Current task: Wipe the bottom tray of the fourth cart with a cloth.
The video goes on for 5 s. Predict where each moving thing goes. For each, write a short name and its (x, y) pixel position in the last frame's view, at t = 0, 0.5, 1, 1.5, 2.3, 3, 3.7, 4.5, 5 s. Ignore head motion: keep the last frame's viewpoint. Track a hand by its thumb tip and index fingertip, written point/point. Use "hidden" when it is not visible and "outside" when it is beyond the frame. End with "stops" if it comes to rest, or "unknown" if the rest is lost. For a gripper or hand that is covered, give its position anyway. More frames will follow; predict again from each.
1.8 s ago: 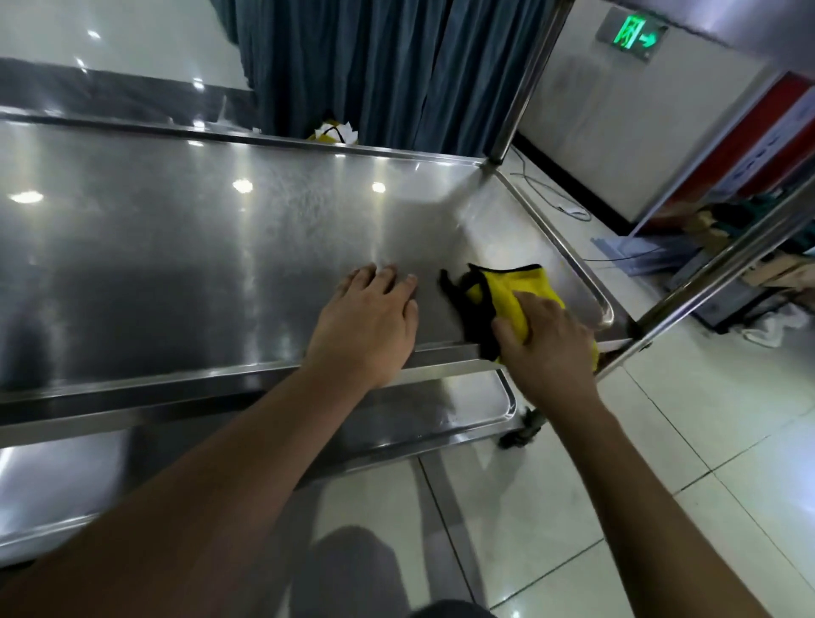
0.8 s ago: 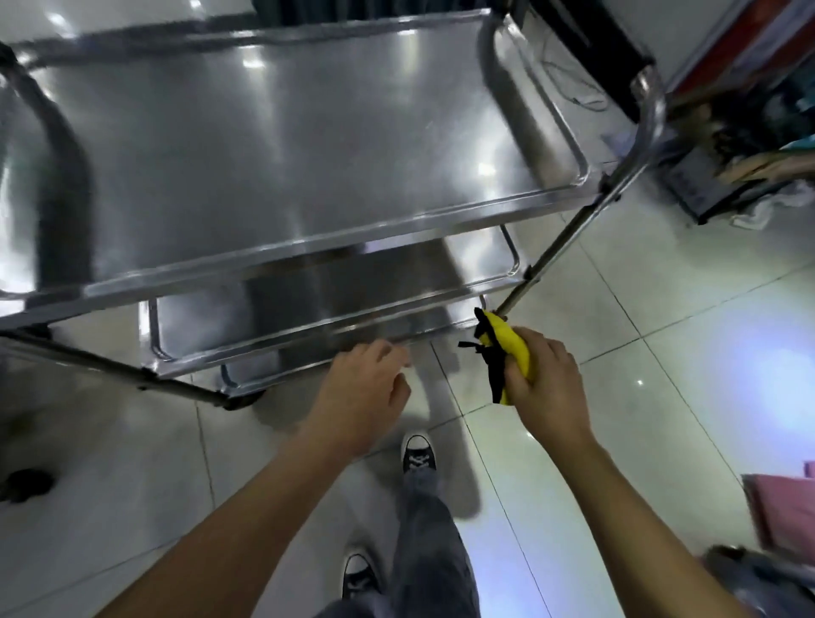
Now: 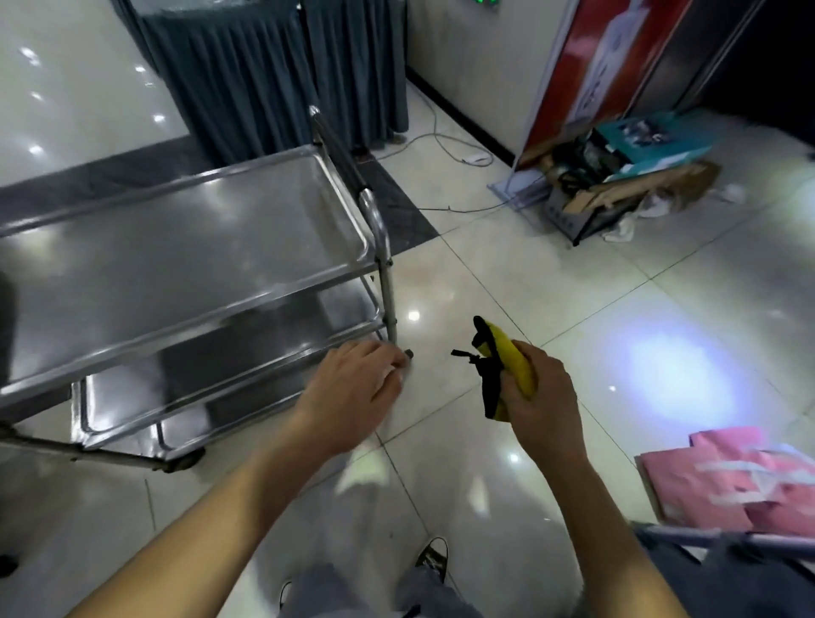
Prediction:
yellow cloth with black trim: (502, 366) (545, 259) (527, 136) (483, 62) (361, 5) (232, 8) (134, 59) (212, 162) (314, 221)
left hand: (403, 366)/(412, 356) (475, 256)/(479, 248) (472, 139)/(473, 138) (459, 67)/(451, 61) (353, 18)/(343, 18) (243, 15)/(232, 19) (157, 55)/(150, 67) (227, 139)/(230, 149) (290, 208)/(303, 213)
right hand: (510, 371)/(517, 342) (551, 265)/(553, 239) (530, 133)/(530, 112) (487, 65)/(480, 46) (364, 8)/outside (232, 5)/(215, 1) (137, 58)/(117, 59) (210, 159)/(215, 169) (312, 218)/(318, 224)

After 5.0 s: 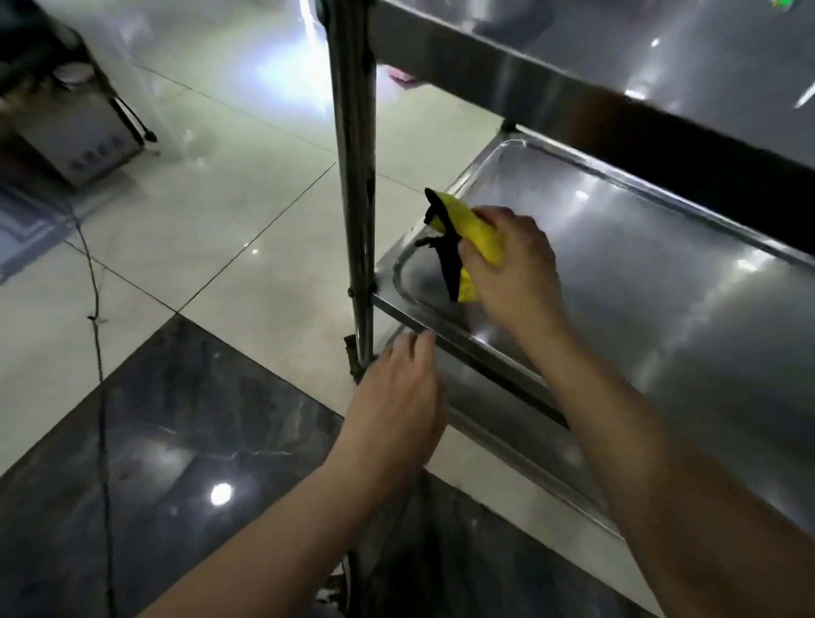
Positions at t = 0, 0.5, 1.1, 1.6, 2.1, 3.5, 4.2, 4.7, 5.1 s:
yellow cloth with black trim: (461, 241) (435, 266) (484, 351) (559, 351) (583, 284) (772, 467) outside (749, 390) outside
left hand: (434, 368)/(428, 318) (415, 370)/(409, 316) (408, 379)/(399, 329) (487, 405)/(474, 348) (482, 408)/(471, 349) (624, 505)/(612, 430) (620, 505)/(612, 434) stops
right hand: (462, 242)/(473, 215) (428, 272)/(427, 242) (475, 369)/(473, 332) (561, 355)/(565, 322) (570, 292)/(588, 268) (755, 475)/(768, 444) outside (736, 400)/(750, 371) outside

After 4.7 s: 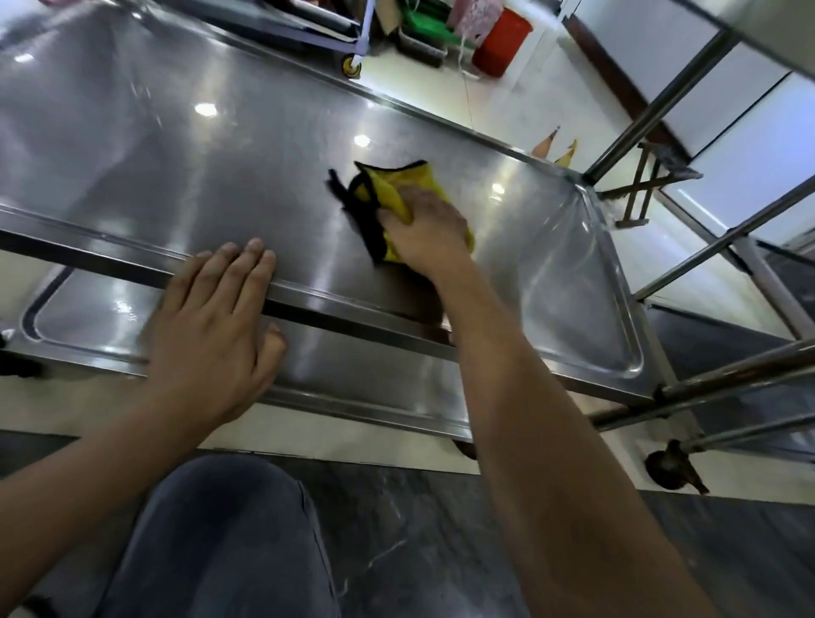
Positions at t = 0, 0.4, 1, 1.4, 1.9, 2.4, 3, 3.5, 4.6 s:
yellow cloth with black trim: (397, 204) (477, 241) (579, 355) hidden hidden hidden (197, 356) (124, 275) (195, 300)
left hand: (274, 325)/(260, 257) (269, 326)/(258, 258) (281, 346)/(266, 270) unknown
right hand: (385, 212)/(398, 192) (459, 244)/(470, 233) (570, 365)/(589, 352) unknown

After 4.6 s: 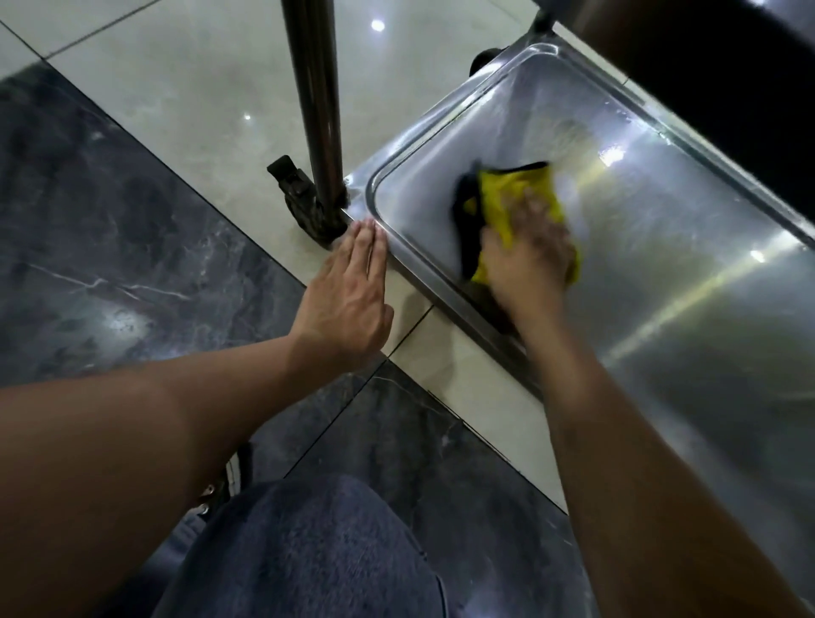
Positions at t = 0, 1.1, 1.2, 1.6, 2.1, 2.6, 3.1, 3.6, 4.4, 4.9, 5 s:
yellow cloth with black trim: (512, 217) (645, 295) (637, 300) (595, 335) (745, 389) outside outside outside outside outside outside
left hand: (387, 291)/(376, 219) (395, 292)/(381, 224) (398, 291)/(382, 224) (471, 329)/(463, 262) (518, 397)/(515, 316) (656, 537)/(701, 469) (647, 548)/(697, 472) (642, 539)/(694, 468) (633, 528)/(675, 448) stops
right hand: (487, 230)/(507, 195) (614, 305)/(638, 275) (604, 308)/(629, 281) (569, 346)/(588, 312) (730, 393)/(759, 379) (795, 456)/outside outside outside outside outside outside

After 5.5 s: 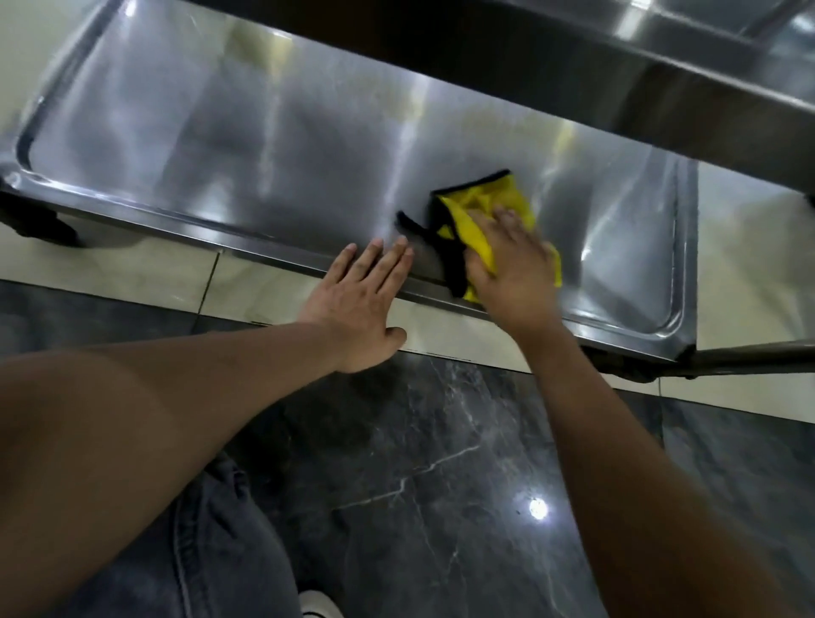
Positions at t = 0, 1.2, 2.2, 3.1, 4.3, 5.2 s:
yellow cloth with black trim: (488, 229) (388, 234) (54, 137) (295, 143) (656, 294) (280, 234)
left hand: (405, 322)/(409, 244) (139, 241)/(106, 183) (84, 245)/(37, 193) (126, 245)/(45, 195) (364, 293)/(380, 240) (196, 284)/(207, 252)
right hand: (490, 250)/(503, 214) (367, 258)/(377, 217) (71, 155)/(56, 120) (263, 160)/(287, 126) (637, 307)/(666, 287) (275, 245)/(286, 191)

